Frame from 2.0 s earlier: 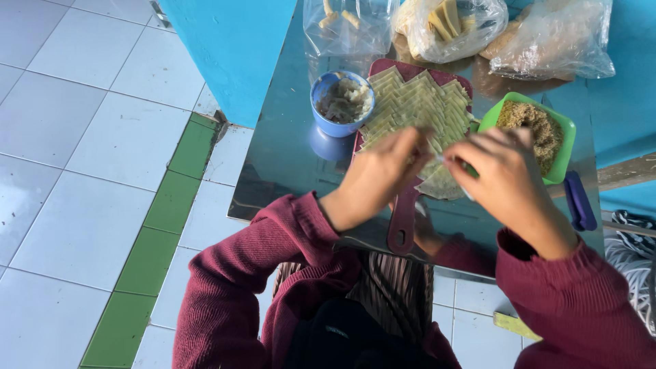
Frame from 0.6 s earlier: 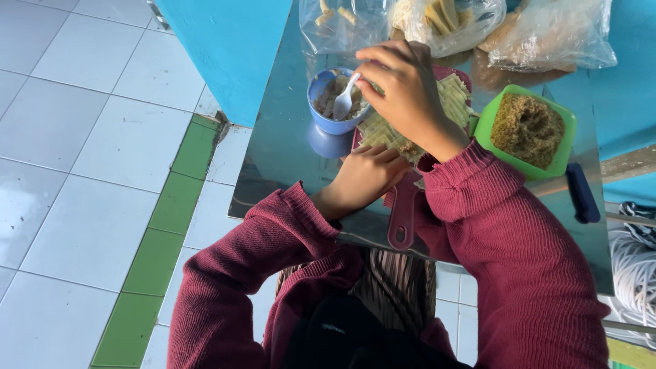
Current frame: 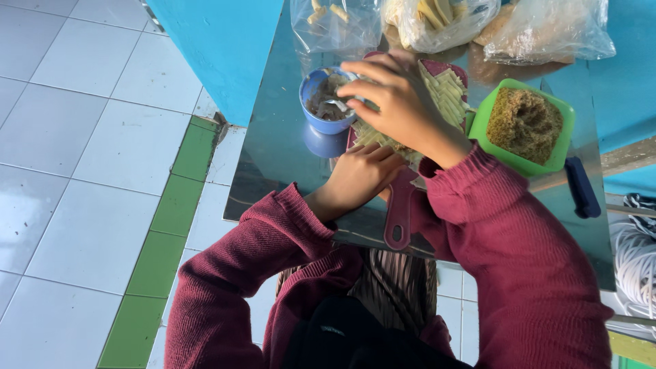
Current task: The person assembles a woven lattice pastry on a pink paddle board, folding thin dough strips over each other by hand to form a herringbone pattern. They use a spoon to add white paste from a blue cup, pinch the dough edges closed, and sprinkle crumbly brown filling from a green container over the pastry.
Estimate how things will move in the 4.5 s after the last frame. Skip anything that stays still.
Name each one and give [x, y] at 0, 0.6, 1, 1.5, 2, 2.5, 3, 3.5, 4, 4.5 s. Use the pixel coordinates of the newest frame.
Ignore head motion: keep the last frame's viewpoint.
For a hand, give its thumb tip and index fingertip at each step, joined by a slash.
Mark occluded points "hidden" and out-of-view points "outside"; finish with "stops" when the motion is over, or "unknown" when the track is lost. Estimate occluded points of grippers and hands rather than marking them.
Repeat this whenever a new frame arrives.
left hand: [395, 172]/[398, 162] [384, 145]/[381, 140] [391, 150]/[380, 140] [392, 152]/[383, 137] [389, 147]/[390, 142] [385, 148]/[378, 144] [390, 146]/[385, 142] [392, 151]/[382, 145] [386, 146]/[383, 140] [390, 147]/[388, 143]
right hand: [351, 100]/[348, 91] [441, 149]/[438, 144] [405, 155]/[401, 139] [408, 155]/[408, 145] [415, 146]/[418, 144] [429, 147]/[432, 145] [423, 155]/[436, 148] stops

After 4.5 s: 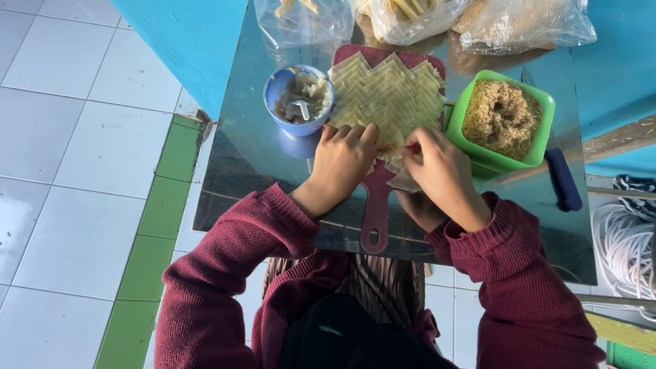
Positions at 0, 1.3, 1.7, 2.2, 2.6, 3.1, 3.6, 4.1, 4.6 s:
left hand: [371, 143]/[367, 140] [382, 153]/[381, 127] [385, 155]/[380, 134] [385, 155]/[381, 137] [376, 164]/[386, 151] [376, 146]/[379, 137] [386, 140]/[378, 132] [377, 141]/[382, 134] [378, 137]/[378, 134]
right hand: [403, 151]/[412, 144] [404, 164]/[394, 150] [406, 169]/[393, 150] [401, 183]/[393, 150] [409, 159]/[396, 150] [388, 163]/[394, 144] [395, 144]/[398, 136] [397, 148]/[395, 142] [398, 142]/[398, 136]

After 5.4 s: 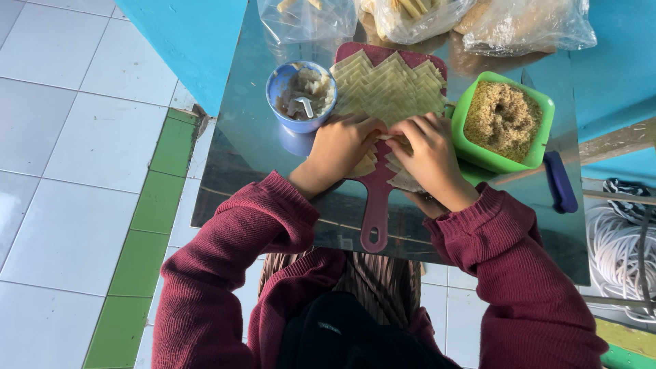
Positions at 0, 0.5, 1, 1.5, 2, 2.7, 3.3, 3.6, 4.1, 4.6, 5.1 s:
left hand: [380, 134]/[381, 130] [362, 136]/[374, 120] [374, 144]/[371, 135] [375, 145]/[375, 134] [377, 147]/[386, 134] [381, 149]/[390, 133] [373, 146]/[381, 134] [378, 141]/[382, 132] [378, 140]/[382, 132] [382, 140]/[382, 132] [383, 135]/[385, 124]
right hand: [389, 141]/[395, 134] [393, 138]/[395, 135] [394, 141]/[395, 135] [397, 139]/[395, 133] [397, 141]/[396, 131] [405, 137]/[402, 131] [409, 145]/[401, 141] [412, 151]/[398, 148] [413, 149]/[401, 146] [396, 140]/[399, 134] [402, 135]/[402, 132]

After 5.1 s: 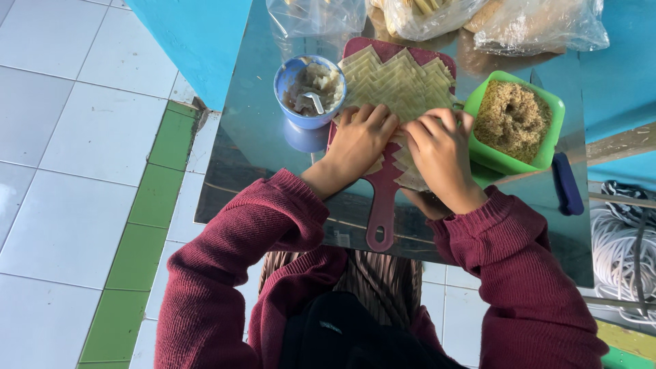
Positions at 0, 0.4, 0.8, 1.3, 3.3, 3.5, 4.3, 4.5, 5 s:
thin triangular dough wrapper: [399, 134] [400, 134] [400, 133] [397, 129] outside stops
left hand: [388, 133]/[391, 122] [389, 130]/[391, 122] [385, 132]/[389, 123] [381, 129]/[388, 104] [378, 158]/[389, 139] [374, 160]/[387, 137] [364, 145]/[375, 126] [357, 143]/[367, 122] [373, 139]/[368, 129]
right hand: [407, 134]/[408, 131] [407, 138]/[407, 132] [414, 139]/[405, 127] [409, 131]/[402, 108] unknown

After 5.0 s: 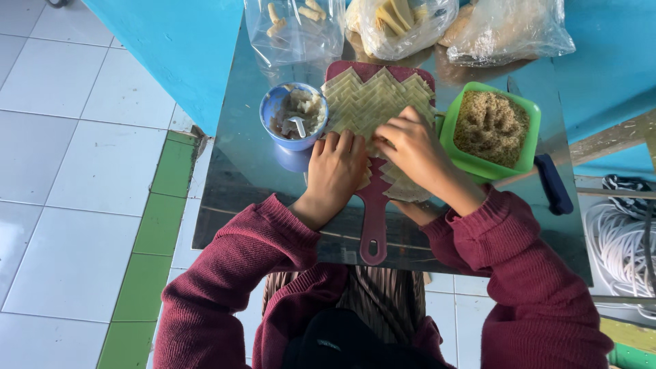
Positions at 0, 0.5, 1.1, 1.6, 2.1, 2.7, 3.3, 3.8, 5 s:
thin triangular dough wrapper: [372, 144] [372, 144] [379, 144] [378, 144] [384, 144] [390, 143] [387, 148] [381, 148] [381, 136]
left hand: [364, 153]/[358, 145] [375, 151]/[360, 140] [367, 147]/[359, 143] [362, 146]/[357, 142] [362, 147]/[362, 142] [380, 149]/[377, 141] [380, 154]/[377, 146] [381, 155]/[376, 142] [382, 142]/[373, 135]
right hand: [378, 144]/[379, 135] [385, 146]/[382, 137] [392, 145]/[386, 137] [393, 144]/[389, 138] [408, 147]/[406, 138] [400, 149]/[409, 144] [396, 147]/[398, 142] [403, 159]/[388, 148] [388, 143]/[389, 136]

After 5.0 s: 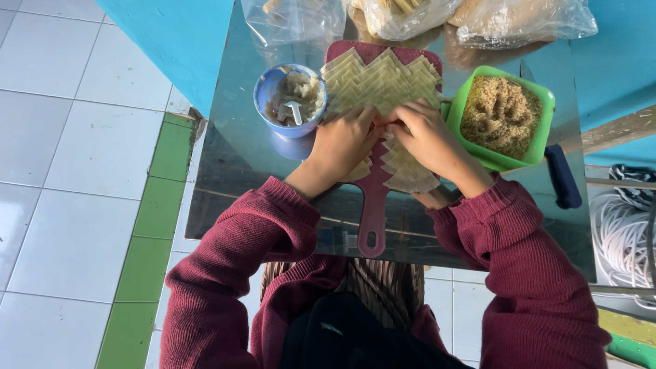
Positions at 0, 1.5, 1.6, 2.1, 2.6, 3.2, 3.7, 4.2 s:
thin triangular dough wrapper: [382, 123] [387, 123] [387, 123] [386, 128] [386, 126] [384, 124] [381, 98] hidden
left hand: [384, 128]/[375, 121] [378, 130]/[375, 123] [378, 125]/[374, 121] [374, 125]/[373, 116] [378, 125]/[379, 115] [372, 127]/[377, 103] [371, 146]/[373, 128] [369, 146]/[373, 127]
right hand: [390, 130]/[392, 122] [396, 133]/[392, 126] [395, 132]/[392, 124] [395, 130]/[397, 123] [396, 126]/[394, 119] [399, 132]/[395, 117] [385, 97]/[386, 90] outside

